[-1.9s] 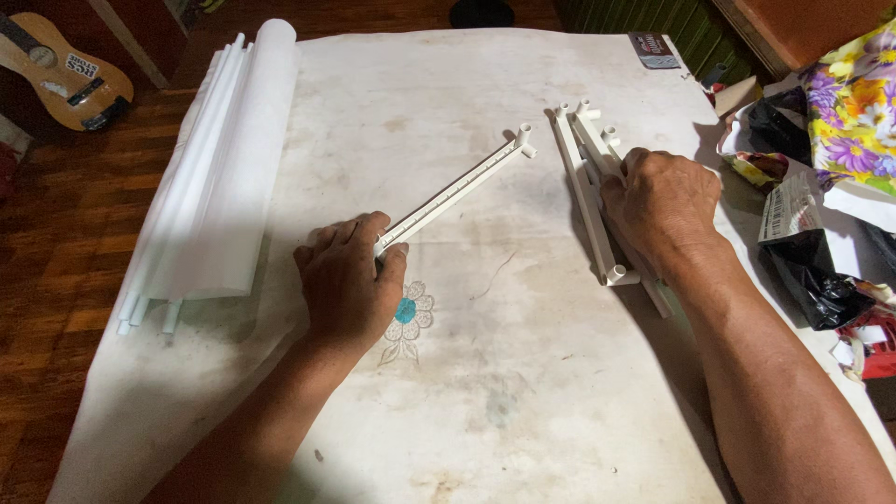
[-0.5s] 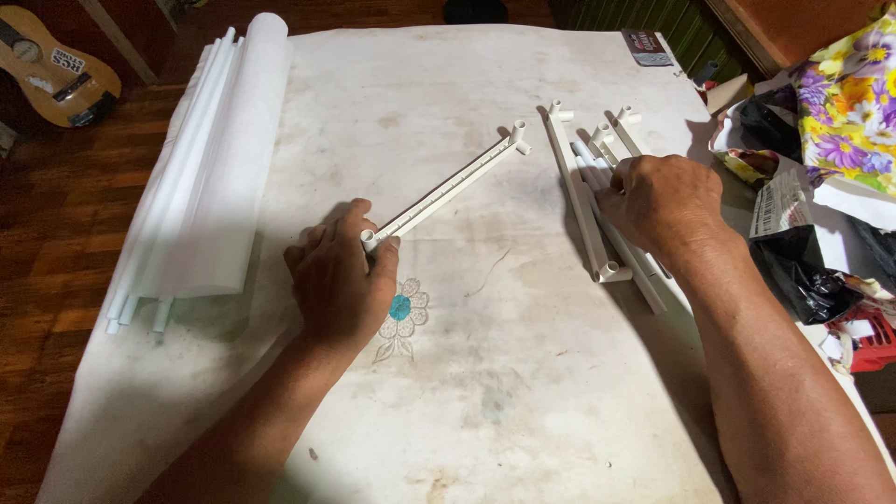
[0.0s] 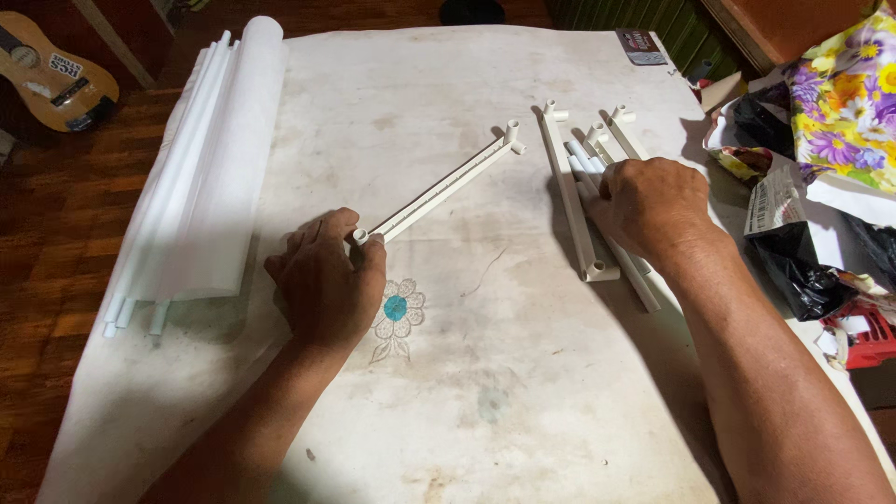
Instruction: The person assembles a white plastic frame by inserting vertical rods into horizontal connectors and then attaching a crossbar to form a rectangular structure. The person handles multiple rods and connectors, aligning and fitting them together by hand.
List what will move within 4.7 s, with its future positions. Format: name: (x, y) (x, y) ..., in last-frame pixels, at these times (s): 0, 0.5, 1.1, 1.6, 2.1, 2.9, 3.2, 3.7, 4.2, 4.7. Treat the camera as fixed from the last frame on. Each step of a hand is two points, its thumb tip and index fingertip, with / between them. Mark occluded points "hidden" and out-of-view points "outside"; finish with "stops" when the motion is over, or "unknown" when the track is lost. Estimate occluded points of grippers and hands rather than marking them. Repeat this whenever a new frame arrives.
cream plastic connector bar: (438, 185) (441, 180) (459, 180) (463, 187) (476, 170) (418, 153) (420, 157) (420, 151) (418, 149) (421, 143)
short white rod: hidden (583, 170) (561, 177) (488, 205) (469, 196) (468, 182) (466, 156) (451, 153) (444, 152) (427, 167)
left hand: (374, 243)/(356, 226) (365, 243)/(355, 216) (395, 249)/(390, 233) (404, 251)/(396, 235) (412, 236)/(412, 215) (420, 245)/(415, 225) (419, 249)/(417, 236) (418, 249)/(415, 234) (417, 244)/(413, 228) (416, 246)/(413, 238)
right hand: (592, 202)/(611, 204) (605, 215)/(619, 223) (553, 170)/(576, 162) (480, 201)/(488, 191) (462, 235)/(481, 243) (444, 221)/(456, 225) (438, 195)/(450, 201) (422, 183)/(429, 197) (416, 191)/(429, 189) (407, 206)/(422, 207)

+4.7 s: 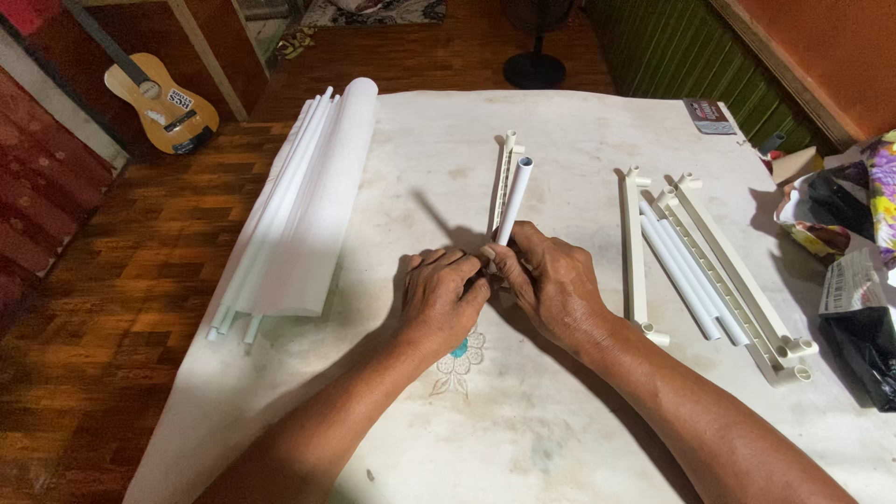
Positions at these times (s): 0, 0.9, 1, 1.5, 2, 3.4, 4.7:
cream plastic connector bar: (501, 193) (503, 196) (503, 196) (511, 198) (558, 223) (534, 204) (521, 238)
short white rod: (510, 217) (508, 222) (510, 221) (498, 221) (500, 219) (501, 222) (456, 218)
left hand: (487, 286)/(484, 279) (486, 287)/(485, 275) (484, 285)/(485, 277) (481, 289)/(484, 275) (483, 289)/(484, 276) (484, 286)/(484, 276) (466, 266)/(460, 264)
right hand: (489, 251)/(500, 252) (483, 256)/(505, 264) (483, 257)/(503, 264) (484, 265)/(500, 267) (485, 262)/(509, 272) (485, 265)/(498, 253) (508, 265)/(516, 230)

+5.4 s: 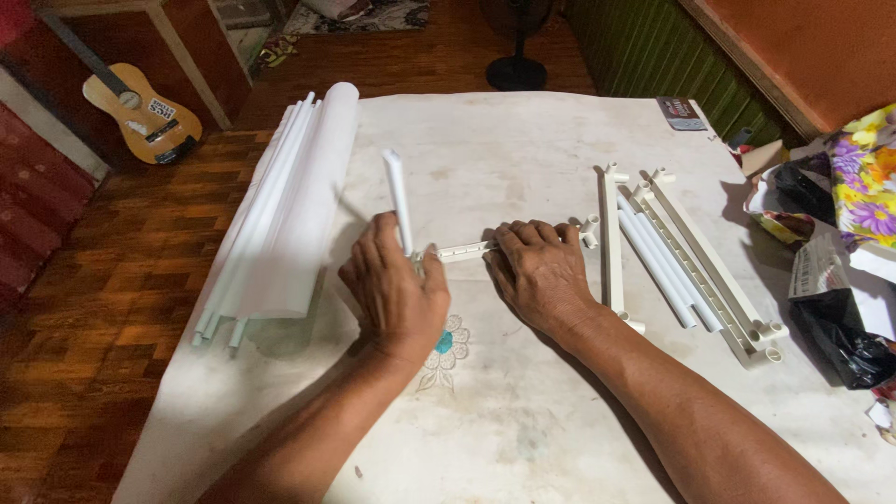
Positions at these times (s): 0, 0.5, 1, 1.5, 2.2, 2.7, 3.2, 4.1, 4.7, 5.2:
short white rod: hidden hidden hidden hidden (653, 266) (653, 266) (655, 260) (645, 237) (642, 183) (629, 186)
left hand: (431, 253)/(391, 212) (432, 256)/(382, 209) (485, 293)/(476, 256) (486, 295)/(484, 256) (481, 257)/(489, 241) (474, 256)/(484, 249) (473, 263)/(478, 252) (470, 263)/(468, 250) stops
right hand: (495, 258)/(502, 236) (495, 256)/(505, 235) (493, 260)/(501, 237) (495, 262)/(500, 243) (498, 263)/(501, 243) (510, 263)/(514, 231) (623, 233)/(649, 238) (635, 229)/(655, 231) (646, 154)/(644, 164) (636, 156)/(638, 162)

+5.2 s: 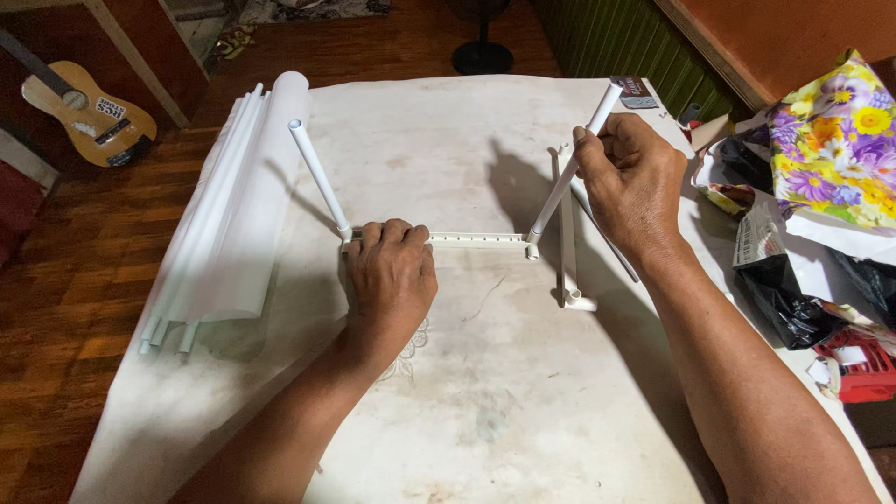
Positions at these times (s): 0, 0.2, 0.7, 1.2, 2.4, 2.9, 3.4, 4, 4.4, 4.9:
cream plastic connector bar: (440, 239) (439, 239) (440, 236) (440, 236) (438, 236) (438, 238) (435, 231) (425, 238) (424, 238) (410, 242)
short white rod: (574, 164) (574, 162) (555, 167) (555, 177) (555, 174) (557, 175) (555, 166) (542, 169) (537, 163) (535, 172)
right hand: (583, 133)/(587, 140) (581, 133)/(587, 139) (549, 157)/(571, 163) (544, 174)/(575, 168) (537, 198)/(563, 203) (534, 209)/(545, 207) (538, 207)/(550, 209) (522, 209)/(541, 212) (511, 215)/(529, 219) (498, 245)/(524, 219)

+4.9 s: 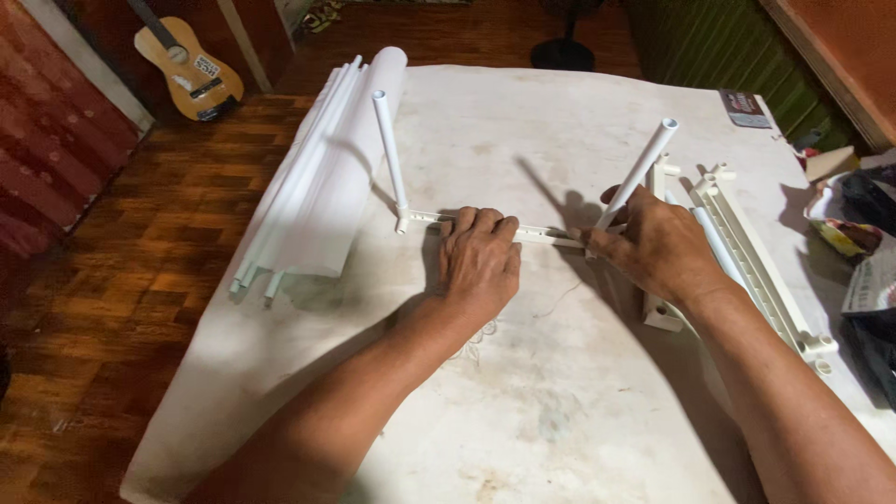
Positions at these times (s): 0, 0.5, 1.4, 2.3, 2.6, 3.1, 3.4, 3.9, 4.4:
cream plastic connector bar: (496, 230) (497, 231) (499, 229) (524, 143) stops
short white rod: (636, 176) (638, 178) (640, 81) stops
right hand: (586, 246)/(616, 224) (588, 252)/(623, 252) (531, 250)/(529, 220) (552, 154)/(552, 146) (557, 153)/(560, 132) (563, 156)/(557, 120) (557, 163)/(554, 125) (558, 156)/(561, 128) (549, 166)/(555, 145)

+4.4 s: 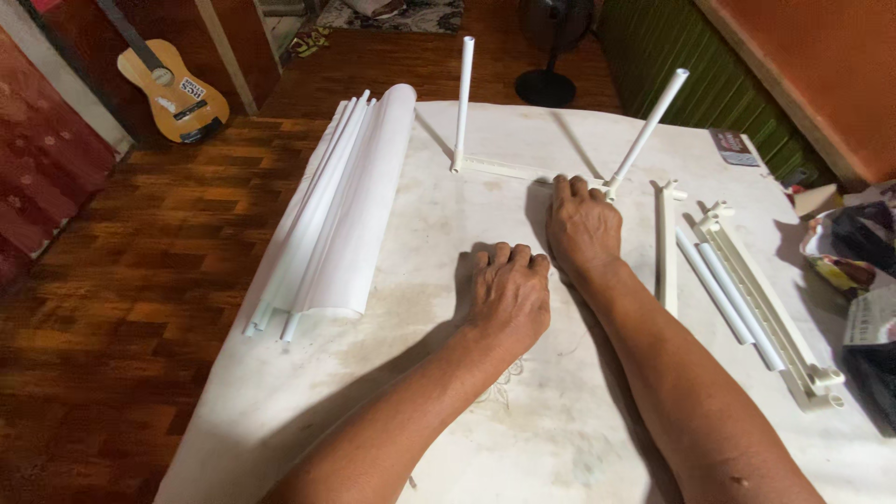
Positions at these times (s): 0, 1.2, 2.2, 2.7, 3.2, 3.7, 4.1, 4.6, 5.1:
cream plastic connector bar: (668, 252) (683, 230) (686, 259) (585, 280) (576, 303) (569, 308) (575, 321) (566, 316) (584, 284)
left hand: (534, 286)/(536, 275) (535, 285)/(537, 271) (538, 286)/(538, 273) (538, 278)/(539, 261) (549, 278)/(555, 259) (553, 280)/(535, 284) (535, 287)/(540, 285) (518, 257)/(524, 250) (503, 242)/(510, 241)
right hand: (558, 201)/(564, 181) (643, 276)/(668, 244) (658, 272)/(679, 251) (582, 338)/(582, 286) (591, 329)/(585, 297) (551, 345)/(559, 325) (575, 313)/(568, 273) (598, 319)/(571, 286) (607, 287)/(583, 254)

